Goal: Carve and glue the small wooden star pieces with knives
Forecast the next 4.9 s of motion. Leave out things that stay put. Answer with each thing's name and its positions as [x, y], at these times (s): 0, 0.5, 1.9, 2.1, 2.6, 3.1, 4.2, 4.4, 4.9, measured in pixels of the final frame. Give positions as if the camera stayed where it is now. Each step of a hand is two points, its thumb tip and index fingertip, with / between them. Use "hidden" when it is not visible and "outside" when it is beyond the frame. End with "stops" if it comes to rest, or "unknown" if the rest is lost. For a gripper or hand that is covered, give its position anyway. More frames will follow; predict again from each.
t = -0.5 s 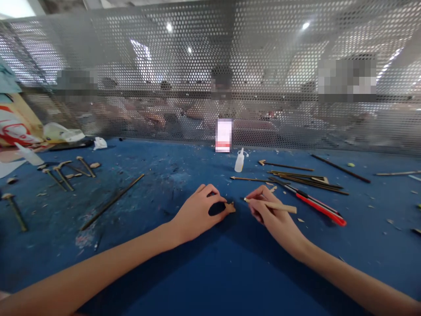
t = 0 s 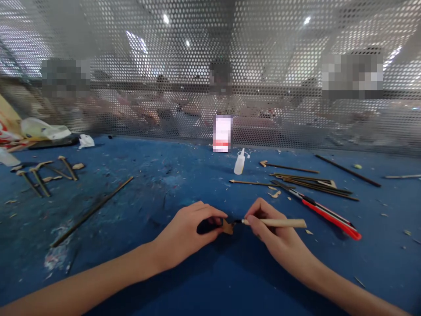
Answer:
small wooden star: [227, 227] [227, 240] stops
wooden-handled carving knife: [271, 223] [272, 227] [261, 256] [262, 263] [260, 256] [265, 274] [277, 255] [268, 247] [266, 250]
left hand: [218, 230]/[229, 218] [219, 237]/[228, 238] [227, 248]/[227, 247] [225, 248]/[222, 252] [228, 249]/[225, 254] [225, 253]/[229, 252] [227, 252]/[223, 256] [225, 254]/[227, 253] [225, 253]/[222, 255]
right hand: [247, 213]/[250, 225] [246, 220]/[253, 231] [234, 241]/[245, 250] [236, 247]/[245, 258] [235, 241]/[242, 250] [240, 249]/[248, 265] [251, 230]/[261, 255] [247, 225]/[259, 252] [244, 231]/[256, 251]

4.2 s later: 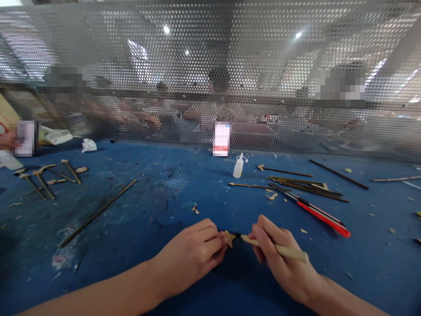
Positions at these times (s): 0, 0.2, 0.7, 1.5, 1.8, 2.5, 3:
wooden-handled carving knife: [274, 248] [265, 240] [264, 244] [246, 221] [242, 222] [243, 223] [247, 225]
right hand: [250, 226]/[260, 249] [247, 221]/[258, 246] [244, 227]/[255, 246] [234, 219]/[235, 232] [221, 218]/[231, 222] [227, 197]/[248, 219] [229, 197]/[248, 226]

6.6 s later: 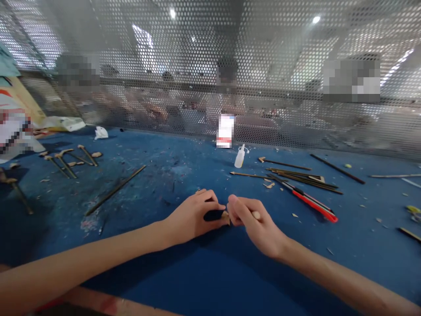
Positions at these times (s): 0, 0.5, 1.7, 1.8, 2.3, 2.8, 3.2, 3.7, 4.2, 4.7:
small wooden star: [226, 217] [220, 202] [220, 202] [220, 202] [220, 201] [220, 201] [219, 200] [221, 200] [220, 201] [223, 203]
wooden-handled carving knife: [245, 212] [248, 218] [248, 220] [248, 219] [247, 219] [247, 219] [244, 219] [249, 217] [248, 217] [257, 218]
left hand: [227, 221]/[226, 215] [223, 207]/[219, 203] [220, 203]/[213, 213] stops
right hand: [231, 195]/[242, 220] [243, 215]/[237, 217] [244, 213]/[241, 221] [244, 214]/[240, 221] [240, 214]/[240, 222] [238, 216]/[237, 222] [238, 217]/[239, 224] [241, 214]/[240, 219] [243, 213]/[242, 219] [254, 206]/[250, 217]

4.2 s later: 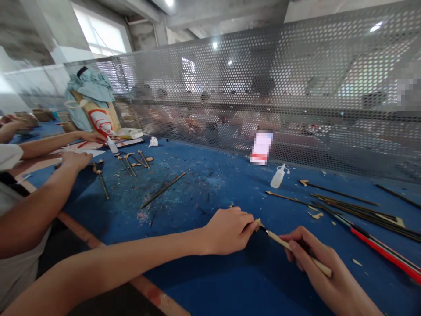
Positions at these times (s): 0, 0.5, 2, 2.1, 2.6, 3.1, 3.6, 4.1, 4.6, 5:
small wooden star: [258, 224] [261, 226] [263, 227] [264, 229] [255, 241] [260, 245] [263, 247] stops
wooden-handled carving knife: [295, 250] [307, 253] [302, 250] [309, 252] [306, 241] [303, 248] [302, 249] [297, 249] [281, 227] [285, 227]
left hand: [257, 225]/[250, 232] [258, 226]/[251, 235] [260, 231]/[254, 239] [260, 232]/[253, 239] [249, 234]/[257, 233] [260, 256]/[262, 244] [266, 261]/[264, 246] [264, 258]/[263, 247] [264, 258]/[262, 249] [261, 253]/[266, 248]
right hand: [289, 243]/[285, 250] [303, 238]/[297, 251] [296, 239]/[295, 251] [301, 237]/[298, 246] [291, 235]/[291, 240] [289, 238]/[291, 253] [289, 237]/[295, 256] [283, 240]/[294, 258] [269, 226]/[278, 238] [273, 216]/[279, 234]

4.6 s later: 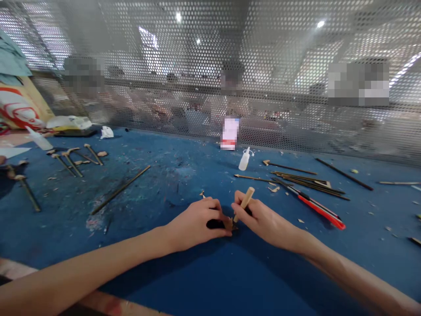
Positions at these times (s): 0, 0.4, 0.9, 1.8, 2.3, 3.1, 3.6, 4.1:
right hand: [233, 206]/[241, 215] [237, 197]/[243, 211] [235, 198]/[243, 212] [235, 197]/[242, 213] [235, 199]/[242, 215] [234, 201]/[241, 216] [233, 205]/[241, 218] [233, 210]/[240, 220]

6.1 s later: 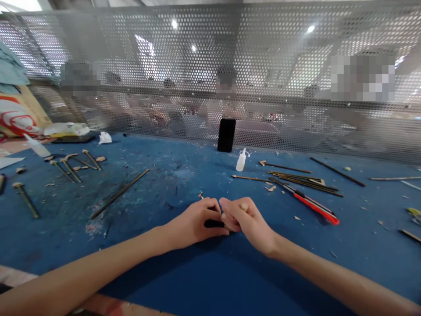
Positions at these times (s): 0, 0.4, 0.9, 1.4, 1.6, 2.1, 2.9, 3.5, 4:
wooden-handled carving knife: [241, 210] [249, 198] [244, 202] [241, 208] [238, 214] [243, 199] [270, 207] [241, 223] hidden
red utility knife: [310, 204] [310, 204] [310, 204] [310, 204] [310, 204] [310, 204] [310, 204] [297, 195] [297, 185]
left hand: [229, 235]/[232, 230] [228, 235]/[232, 227] [228, 234]/[229, 226] [229, 233]/[229, 230] [229, 231]/[228, 230] [228, 234]/[232, 227] [223, 214]/[221, 220] [224, 226]/[227, 219] [250, 218]/[249, 221]
right hand: [221, 198]/[244, 225] [231, 180]/[254, 204] [227, 185]/[247, 209] [222, 197]/[245, 222] [219, 198]/[243, 222] [227, 184]/[246, 203] [272, 192]/[255, 201] [292, 200]/[292, 196] [298, 192]/[301, 184]

